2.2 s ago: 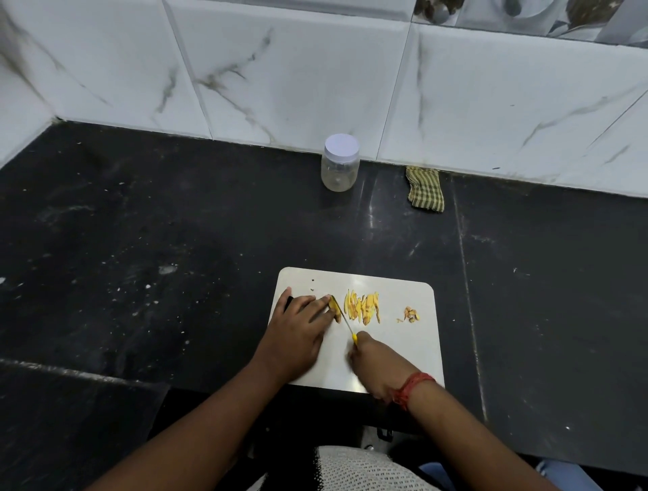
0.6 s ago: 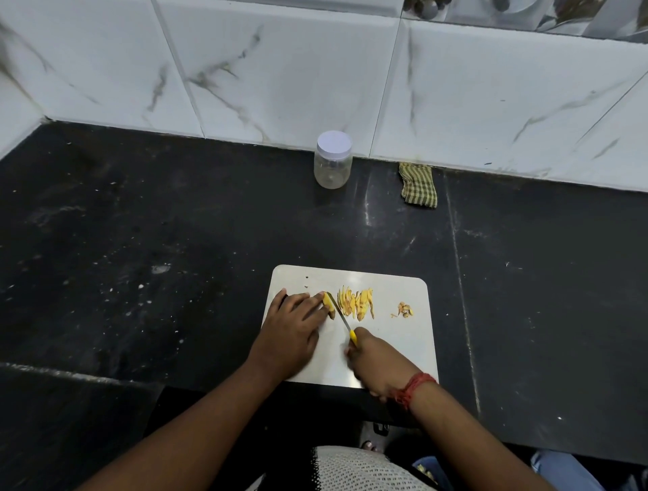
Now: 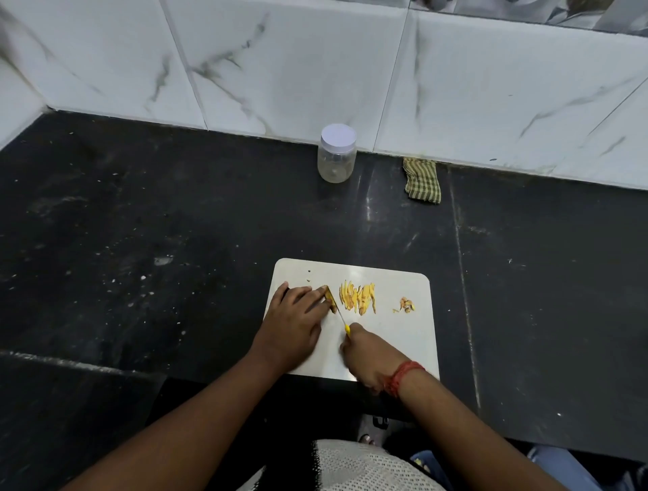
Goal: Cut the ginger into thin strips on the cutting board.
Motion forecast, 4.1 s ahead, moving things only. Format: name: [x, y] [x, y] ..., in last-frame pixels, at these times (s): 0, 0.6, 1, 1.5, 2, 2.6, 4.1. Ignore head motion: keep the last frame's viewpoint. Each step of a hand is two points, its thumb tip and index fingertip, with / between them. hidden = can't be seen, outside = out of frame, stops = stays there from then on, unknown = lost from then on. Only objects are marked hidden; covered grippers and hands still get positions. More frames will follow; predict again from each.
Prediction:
yellow-handled knife: [343, 321] [346, 330] [347, 330] [357, 336] [352, 322] [339, 313] [355, 323]
right hand: [346, 342]/[349, 344] [351, 354]/[352, 355] [352, 354]/[352, 355] [364, 360]/[362, 358] [356, 343]/[355, 343] [349, 333]/[347, 325] [364, 346]/[360, 341]

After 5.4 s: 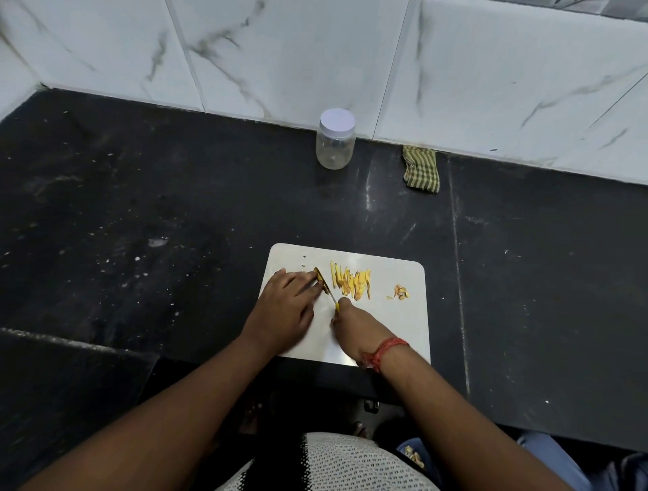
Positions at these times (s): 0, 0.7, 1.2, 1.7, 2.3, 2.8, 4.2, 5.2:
yellow-handled knife: [333, 300] [341, 315] [350, 319] [347, 316] [335, 298] [332, 298] [336, 305] [341, 313]
right hand: [340, 319]/[339, 317] [349, 337]/[350, 338] [357, 340]/[355, 336] [339, 337]/[347, 338] [334, 313]/[338, 319] [338, 322]/[339, 319] [339, 325]/[343, 326] [346, 333]/[346, 334]

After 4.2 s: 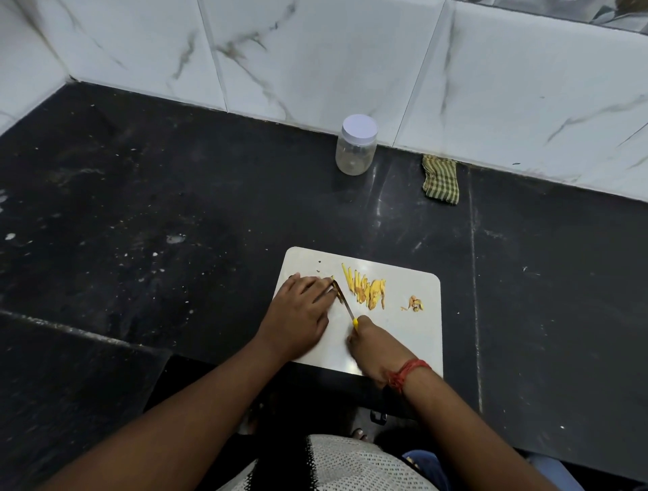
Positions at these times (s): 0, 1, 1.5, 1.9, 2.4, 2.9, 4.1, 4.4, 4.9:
yellow-handled knife: [350, 313] [355, 321] [354, 319] [358, 328] [366, 328] [353, 321] [345, 307] [346, 312] [353, 327]
left hand: [322, 311]/[330, 293] [322, 310]/[330, 292] [323, 307]/[330, 278] [324, 308]/[329, 280] [324, 306]/[327, 282] stops
right hand: [352, 333]/[356, 335] [359, 342]/[359, 344] [357, 339]/[356, 342] [363, 351]/[364, 352] [362, 345]/[370, 354] [349, 337]/[355, 344] [344, 325]/[348, 330] [344, 331]/[349, 335] [354, 350]/[357, 351]

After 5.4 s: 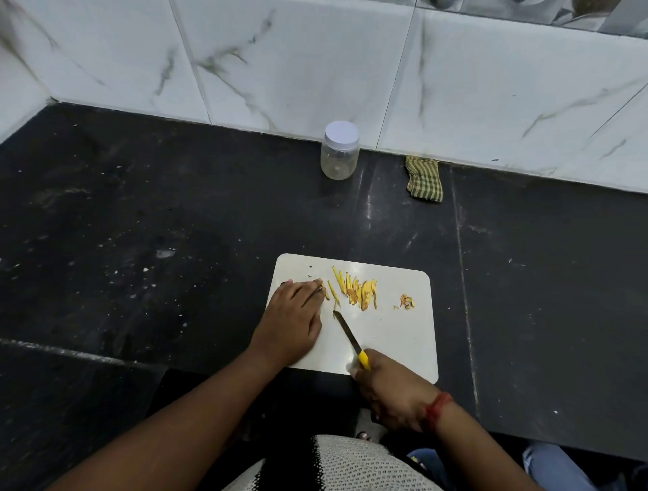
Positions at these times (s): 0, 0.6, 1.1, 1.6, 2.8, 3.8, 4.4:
yellow-handled knife: [356, 346] [356, 342] [358, 345] [390, 327] [386, 323] [405, 310] [402, 313]
piece of ginger: [325, 291] [325, 295] [326, 298] [338, 315] [342, 291] hidden [341, 294]
left hand: [316, 311]/[321, 290] [317, 318]/[328, 299] [321, 319]/[330, 305] [330, 344]/[342, 322] [356, 282]/[358, 285] [363, 319]/[359, 317] [333, 297]/[335, 288]
right hand: [353, 367]/[358, 376] [351, 362]/[360, 367] [355, 365]/[362, 370] [385, 351]/[397, 357] [380, 344]/[388, 350] [397, 328]/[408, 337] [392, 332]/[403, 339]

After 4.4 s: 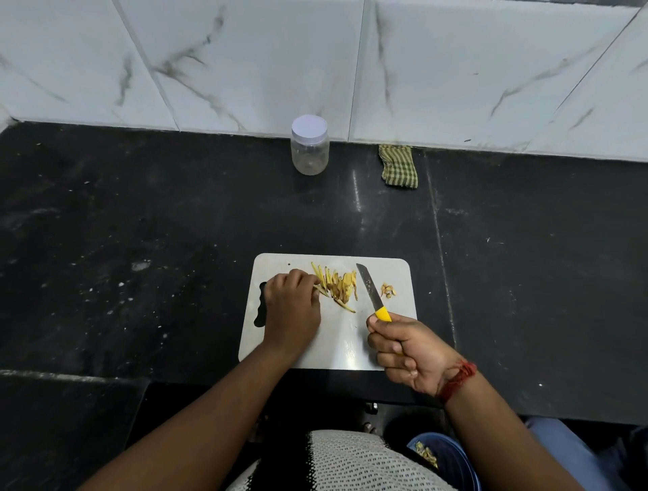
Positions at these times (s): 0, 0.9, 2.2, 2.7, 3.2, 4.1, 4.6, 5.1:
yellow-handled knife: [378, 303] [337, 316] [330, 308] [330, 309] [333, 312] [339, 320] [345, 332] [362, 316]
left hand: [313, 293]/[315, 284] [305, 305]/[307, 282] [306, 315]/[314, 295] [306, 316]/[312, 300] [306, 316]/[312, 298] [305, 316]/[312, 297] [304, 316]/[312, 297] [306, 318]/[317, 298]
right hand: [370, 322]/[380, 329] [333, 328]/[340, 342] [329, 328]/[333, 332] [330, 326]/[336, 331] [337, 329]/[342, 331] [353, 352]/[353, 347] [352, 348]/[357, 357] [362, 337]/[370, 342]

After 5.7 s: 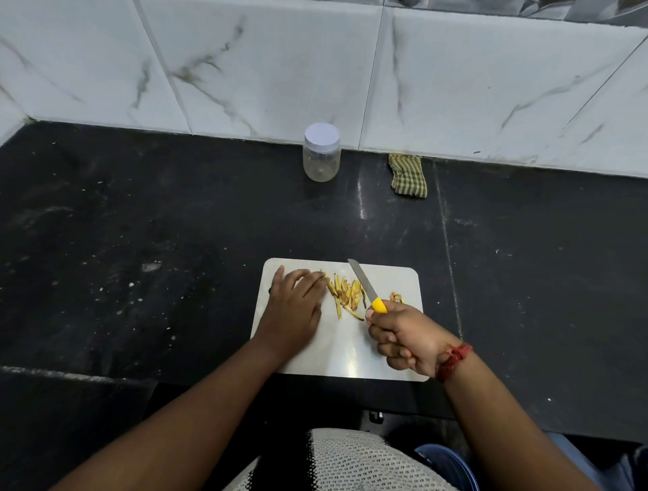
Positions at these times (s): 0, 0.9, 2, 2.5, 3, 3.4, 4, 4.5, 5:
yellow-handled knife: [373, 296] [372, 302] [351, 318] [349, 313] [347, 312] [344, 313] [340, 315] [342, 317] [345, 324]
piece of ginger: [326, 280] hidden [324, 295] stops
left hand: [315, 302]/[323, 281] [306, 286]/[312, 276] [323, 305]/[316, 294] [327, 322]/[324, 298] [321, 318]/[316, 290] [325, 319]/[318, 284] stops
right hand: [368, 316]/[378, 321] [366, 323]/[370, 325] [347, 331]/[350, 341] [346, 327]/[350, 337] [348, 327]/[350, 335] [344, 326]/[345, 332] [343, 336]/[345, 343] [342, 334]/[345, 338] [350, 345]/[353, 350]

